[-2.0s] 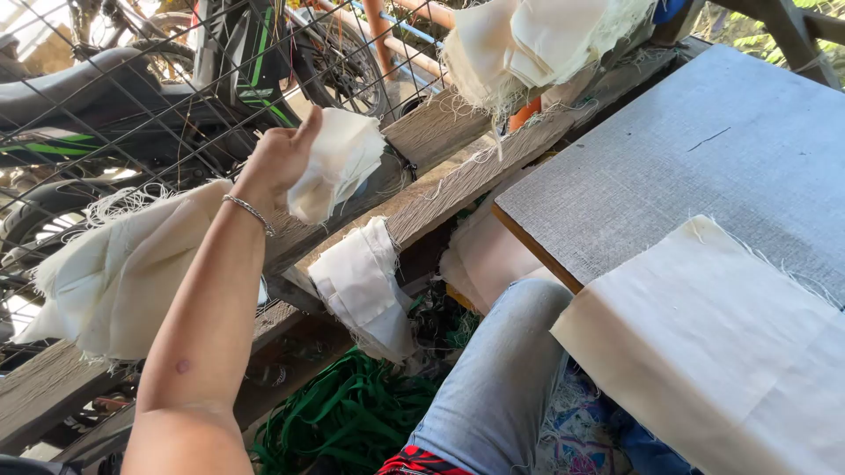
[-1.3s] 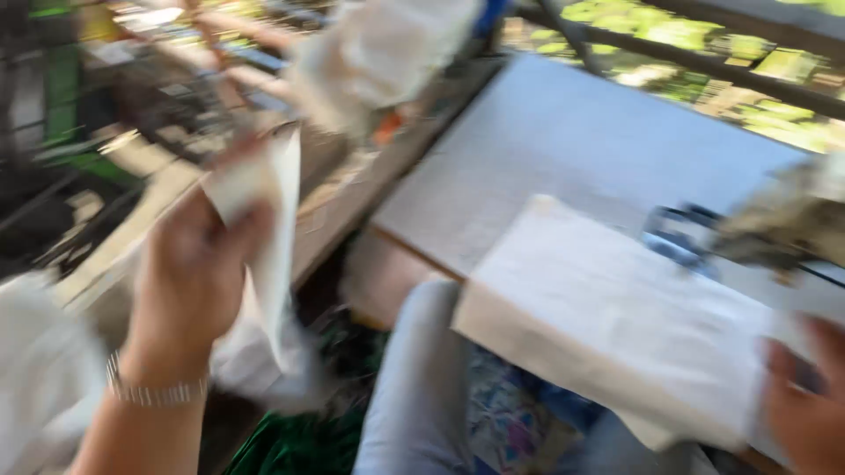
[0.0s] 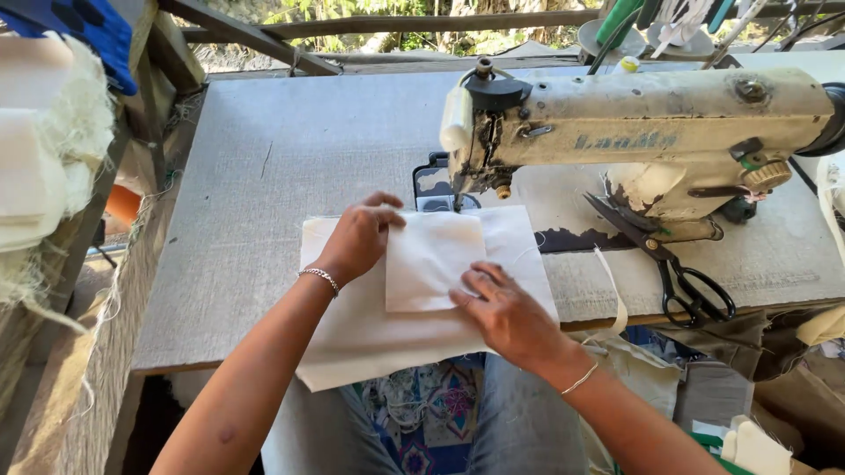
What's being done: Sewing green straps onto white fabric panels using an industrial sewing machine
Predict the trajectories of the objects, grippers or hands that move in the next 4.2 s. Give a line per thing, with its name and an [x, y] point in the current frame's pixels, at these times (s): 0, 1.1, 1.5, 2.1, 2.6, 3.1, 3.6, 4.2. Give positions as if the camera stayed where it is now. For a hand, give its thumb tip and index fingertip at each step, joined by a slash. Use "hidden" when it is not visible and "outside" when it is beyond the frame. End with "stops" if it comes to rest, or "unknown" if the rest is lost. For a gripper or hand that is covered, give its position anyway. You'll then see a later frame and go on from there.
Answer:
large white fabric panel: [425, 301] [421, 298] [423, 309] [421, 309] [429, 317] [427, 301] [421, 311] [420, 316]
left hand: [386, 224]/[405, 226] [398, 236]/[414, 224] [396, 230]/[410, 222] [379, 221]/[393, 207] [388, 255]/[393, 235] [386, 255]/[386, 223] [395, 267]/[377, 217] [398, 297]/[380, 225]
right hand: [473, 300]/[449, 292] [466, 226]/[465, 220] [466, 224]/[464, 218] [467, 222]/[473, 219] [475, 230]/[474, 214] [463, 352]/[464, 298] [472, 364]/[471, 303] [472, 373]/[469, 306]

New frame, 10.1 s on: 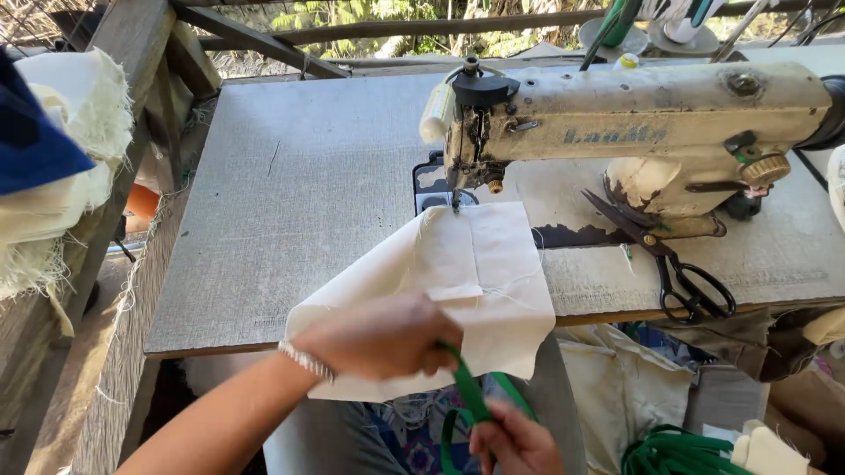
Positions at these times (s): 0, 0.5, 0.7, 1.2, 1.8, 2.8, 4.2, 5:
large white fabric panel: [433, 293] [433, 293] [430, 305] [423, 290] [413, 262] [420, 264] [421, 243] [428, 265]
small white fabric square: [449, 257] [449, 257] [449, 257] hidden hidden hidden hidden [438, 232]
green strap: [471, 393] [473, 367] [481, 354] [489, 341] [487, 318] [477, 312] [471, 298] [473, 320]
left hand: [453, 363]/[441, 367] [466, 277]/[461, 295] [470, 252]/[468, 260] [456, 264]/[455, 236] [454, 264]/[459, 234] [453, 263]/[459, 233] [450, 252]/[454, 225] [454, 327]/[470, 295]
right hand: [482, 425]/[476, 400] [489, 391]/[466, 371] [487, 340]/[474, 332] [493, 287]/[470, 275] [493, 270]/[467, 259] [482, 274]/[460, 262] [468, 272]/[456, 251] [488, 351]/[468, 320]

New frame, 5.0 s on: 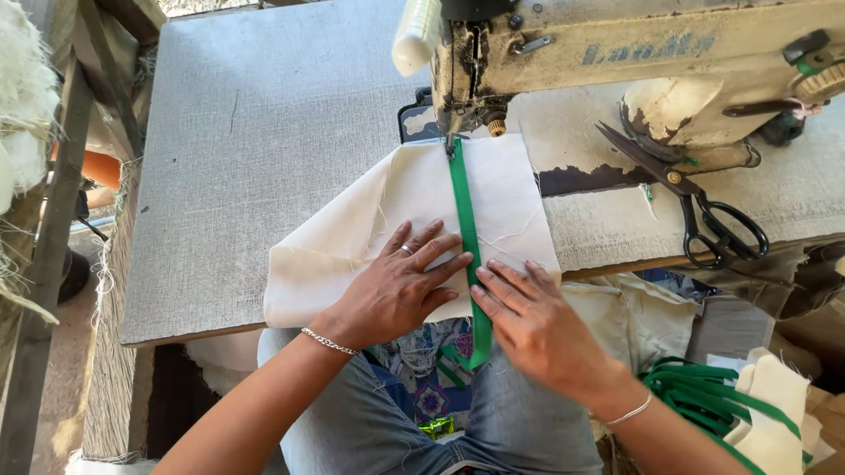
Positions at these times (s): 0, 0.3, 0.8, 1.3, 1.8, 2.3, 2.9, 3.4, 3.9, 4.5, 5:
large white fabric panel: [420, 235] [422, 237] [420, 242] [417, 250] [423, 253] [429, 235] [428, 214] [423, 206] [416, 207] [426, 192] [418, 174]
small white fabric square: [429, 198] [427, 200] [423, 202] [422, 213] [424, 207] [426, 199] [427, 173] [423, 139] [412, 130] [416, 117] [410, 96]
green strap: [477, 284] [475, 275] [476, 282] [477, 307] [481, 292] [478, 270] [472, 238] [466, 221] [475, 252] [477, 238] [471, 213]
left hand: [457, 294]/[472, 256] [455, 295]/[471, 258] [455, 298]/[470, 261] [477, 340]/[486, 326] [471, 338]/[460, 287] [455, 328]/[472, 282] [447, 289]/[466, 252] [442, 241]/[457, 204] [456, 318]/[470, 277] [455, 303]/[470, 268] [447, 257]/[461, 231]
right hand: [495, 316]/[472, 285] [517, 325]/[548, 285] [477, 344]/[473, 331] [511, 342]/[503, 326] [494, 315]/[468, 298] [499, 320]/[473, 299] [488, 290]/[467, 269] [467, 244]/[456, 219] [490, 324]/[472, 296] [486, 297]/[471, 273] [477, 255]/[462, 235]

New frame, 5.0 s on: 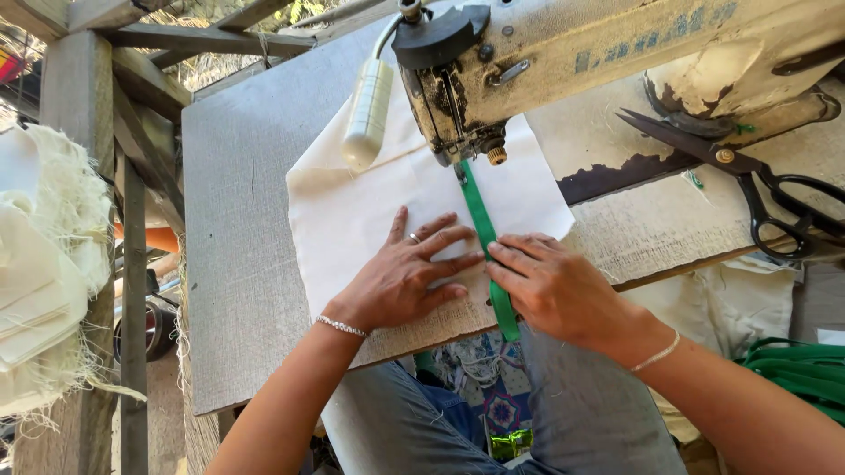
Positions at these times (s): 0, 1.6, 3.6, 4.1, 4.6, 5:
large white fabric panel: [425, 211] [395, 185] [551, 236] stops
small white fabric square: [400, 136] hidden [572, 301] [580, 301] stops
green strap: [487, 240] hidden [641, 154] [651, 163] [646, 162] [634, 161]
left hand: [469, 293]/[481, 259] [409, 146]/[424, 128] [486, 257]/[461, 204] [493, 256]/[468, 202] [491, 257]/[464, 203] [497, 259]/[475, 210]

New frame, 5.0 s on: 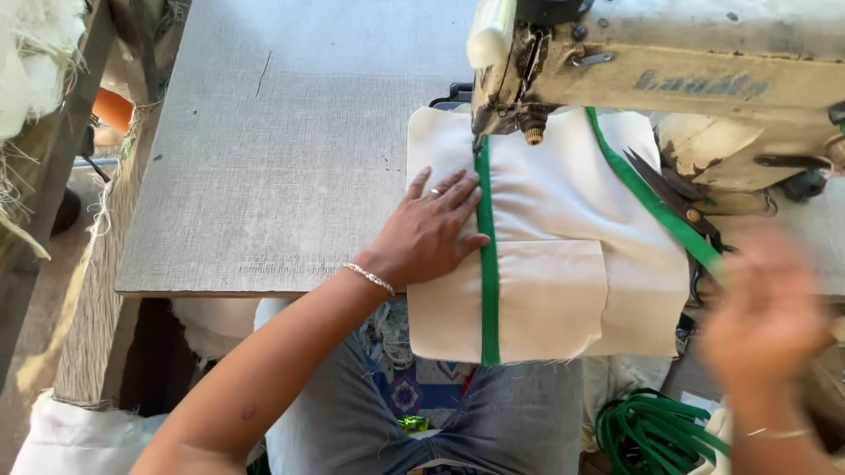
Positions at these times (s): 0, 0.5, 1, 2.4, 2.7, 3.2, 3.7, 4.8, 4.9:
large white fabric panel: [548, 235] [546, 241] [550, 227] [539, 175] [539, 169] [526, 159] [526, 153] [301, 53] [273, 94]
small white fabric square: [549, 300] [549, 303] [557, 283] [545, 192] [545, 190] [536, 183] [539, 169] hidden hidden
green strap: [640, 191] [649, 202] [645, 186] [486, 193] [483, 191] [481, 187] [481, 180] [278, 12] [236, 40]
left hand: [491, 238]/[483, 188] [472, 280]/[485, 251] [467, 279]/[486, 245] [463, 253]/[478, 214] [459, 297]/[476, 252] [467, 288]/[476, 247] [459, 256]/[475, 215] [337, 86]/[308, 76] [343, 146]/[314, 137]
right hand: [602, 321]/[594, 293] [488, 279]/[484, 246] [489, 265]/[484, 231] [477, 232]/[476, 203] [479, 277]/[482, 239] [474, 282]/[479, 237] [480, 257]/[485, 211] [492, 171]/[509, 164] [499, 165]/[513, 160]

